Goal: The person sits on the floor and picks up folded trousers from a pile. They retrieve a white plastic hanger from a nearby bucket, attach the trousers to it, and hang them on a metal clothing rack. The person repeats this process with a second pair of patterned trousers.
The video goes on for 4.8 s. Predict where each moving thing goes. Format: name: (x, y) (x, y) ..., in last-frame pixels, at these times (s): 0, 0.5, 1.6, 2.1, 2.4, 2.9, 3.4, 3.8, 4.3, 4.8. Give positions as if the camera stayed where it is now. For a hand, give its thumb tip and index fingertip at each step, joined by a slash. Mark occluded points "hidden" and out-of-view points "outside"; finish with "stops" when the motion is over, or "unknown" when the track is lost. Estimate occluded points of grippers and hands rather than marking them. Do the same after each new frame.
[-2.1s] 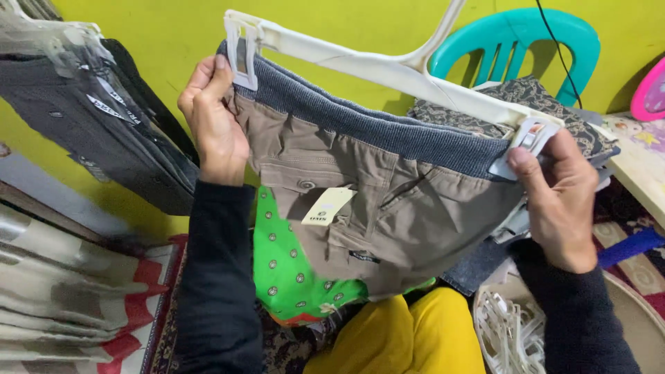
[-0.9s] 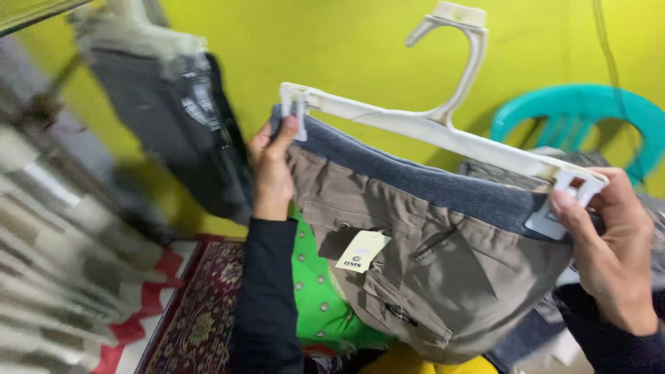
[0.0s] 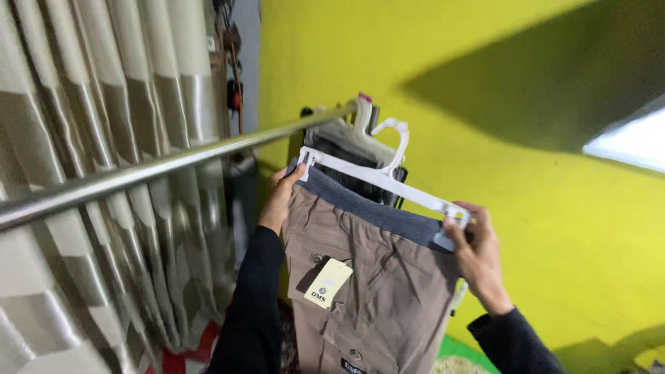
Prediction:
brown cargo trousers with grey waistband: (364, 280) (322, 229) (318, 214) (347, 204) hidden hidden hidden hidden hidden hidden
white plastic clip hanger: (384, 182) (343, 143) (338, 149) (333, 133) hidden hidden hidden hidden hidden hidden
left hand: (306, 165)/(304, 167) (311, 163)/(287, 150) (361, 229)/(341, 213) (340, 242)/(321, 220) unknown
right hand: (444, 220)/(454, 200) (371, 158)/(381, 151) (368, 187)/(373, 168) (431, 331)/(434, 321) outside outside outside outside outside outside

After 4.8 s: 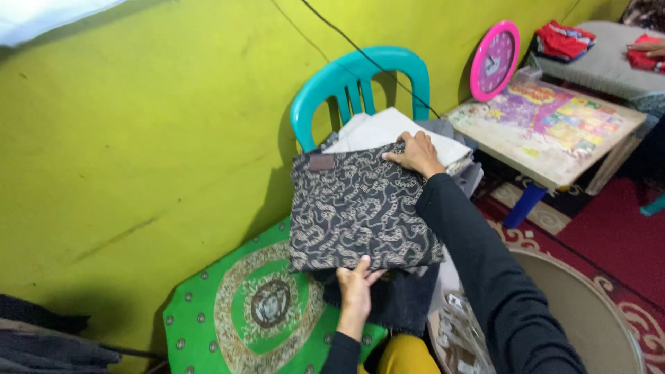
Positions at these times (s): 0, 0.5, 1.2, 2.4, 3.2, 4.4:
black chain-patterned trousers: (362, 211) (344, 238) (308, 297) (291, 349) (142, 346) (302, 346)
left hand: (364, 261)/(356, 264) (342, 292)/(314, 293) (299, 359)/(273, 356) outside outside (291, 363)/(298, 352)
right hand: (384, 157)/(401, 140) (402, 208)/(422, 197) (379, 299)/(390, 282) (286, 369)/(284, 357) outside (371, 332)/(360, 288)

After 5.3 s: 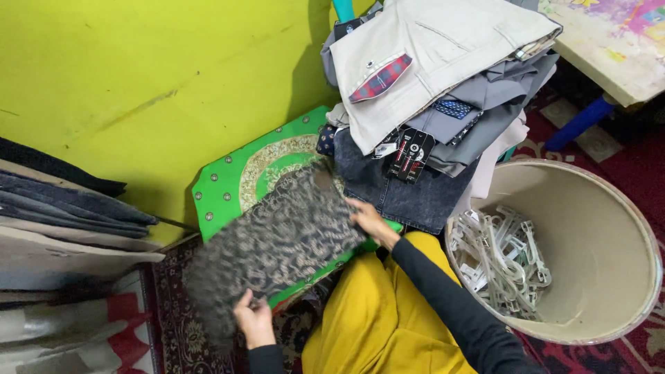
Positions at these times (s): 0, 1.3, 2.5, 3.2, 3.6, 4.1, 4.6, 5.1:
left hand: (246, 295)/(243, 291) (318, 283)/(337, 279) (354, 258)/(351, 241) (316, 224)/(317, 221) (323, 223)/(325, 214) (344, 231)/(346, 229) (344, 233)/(351, 235) (345, 234)/(353, 235)
right hand: (353, 226)/(344, 199) (350, 244)/(356, 228) (363, 255)/(365, 222) (368, 245)/(361, 241) (345, 239)/(358, 242) (355, 249)/(361, 248) (344, 245)/(349, 247) (317, 266)/(319, 264)

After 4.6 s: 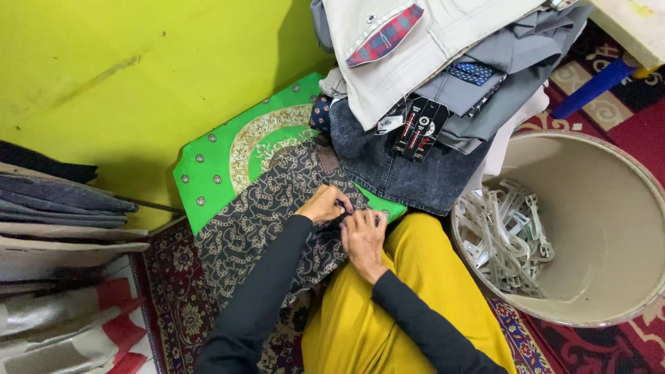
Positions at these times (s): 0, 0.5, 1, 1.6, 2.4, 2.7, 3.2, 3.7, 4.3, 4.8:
black chain-patterned trousers: (268, 226) (264, 228) (260, 228) (264, 228) (276, 228) (274, 232) (277, 223) (275, 224) (275, 225) (281, 233)
left hand: (342, 211)/(349, 213) (343, 211)/(352, 213) (328, 212)/(335, 216) (306, 244)/(308, 238) (335, 247)/(326, 234) (334, 221)/(338, 215) (334, 210)/(334, 206) (315, 243)/(322, 226) (331, 257)/(344, 233) (367, 248)/(365, 260)
right hand: (342, 224)/(347, 226) (313, 246)/(316, 244) (322, 245)/(326, 239) (319, 236)/(324, 236) (359, 217)/(364, 218) (360, 218)/(367, 218) (360, 219)/(371, 196) (363, 218)/(360, 206) (370, 225)/(364, 222) (367, 226)/(371, 216)

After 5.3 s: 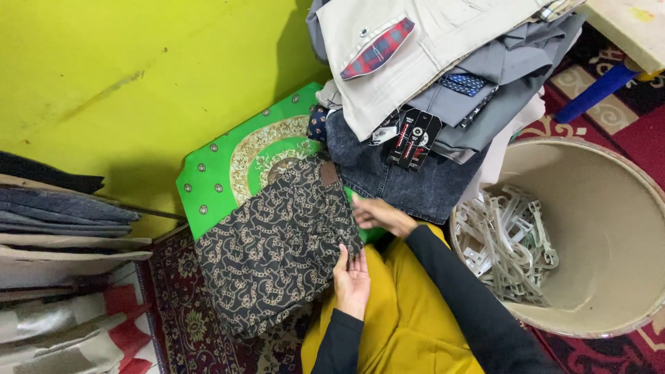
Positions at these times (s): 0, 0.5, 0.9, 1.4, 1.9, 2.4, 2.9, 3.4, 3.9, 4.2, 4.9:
black chain-patterned trousers: (279, 247) (273, 244) (274, 232) (275, 226) (298, 205) (277, 202) (371, 185) stops
translucent plastic clip hanger: hidden hidden hidden hidden hidden hidden (440, 272) (484, 249) (488, 258) (510, 258) (500, 230)
left hand: (342, 250)/(347, 246) (344, 271)/(349, 265) (351, 252)/(358, 249) (356, 242)/(358, 239) (335, 241)/(340, 241) (292, 264)/(309, 262) (490, 257)/(490, 250) (466, 251)/(476, 238) (458, 242)/(467, 237) (464, 239)/(477, 228) (446, 198)/(456, 192)
right hand: (353, 201)/(357, 215) (291, 157)/(299, 159) (298, 137)/(293, 123) (297, 124)/(299, 126) (353, 190)/(350, 188) (472, 244)/(474, 245) (455, 256)/(453, 259) (476, 248)/(468, 256) (509, 255)/(509, 248) (554, 283)/(554, 277) (526, 251)/(519, 247)

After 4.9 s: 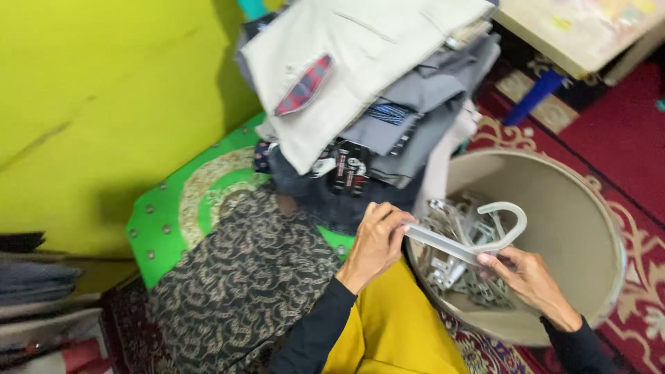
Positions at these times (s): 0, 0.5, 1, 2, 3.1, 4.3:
black chain-patterned trousers: (239, 286) (239, 286) (239, 286) (250, 288) (252, 294) (246, 292)
translucent plastic clip hanger: (457, 249) (360, 254) (264, 232) (309, 232) (325, 253) (316, 250)
left hand: (403, 228)/(410, 222) (296, 232)/(294, 227) (193, 230)/(191, 226) (284, 198)/(269, 189) (248, 216)/(251, 210) (247, 204)/(252, 199)
right hand: (485, 264)/(480, 260) (389, 244)/(398, 240) (329, 257)/(324, 248) (270, 181)/(264, 163) (275, 202)/(281, 195) (269, 207)/(270, 197)

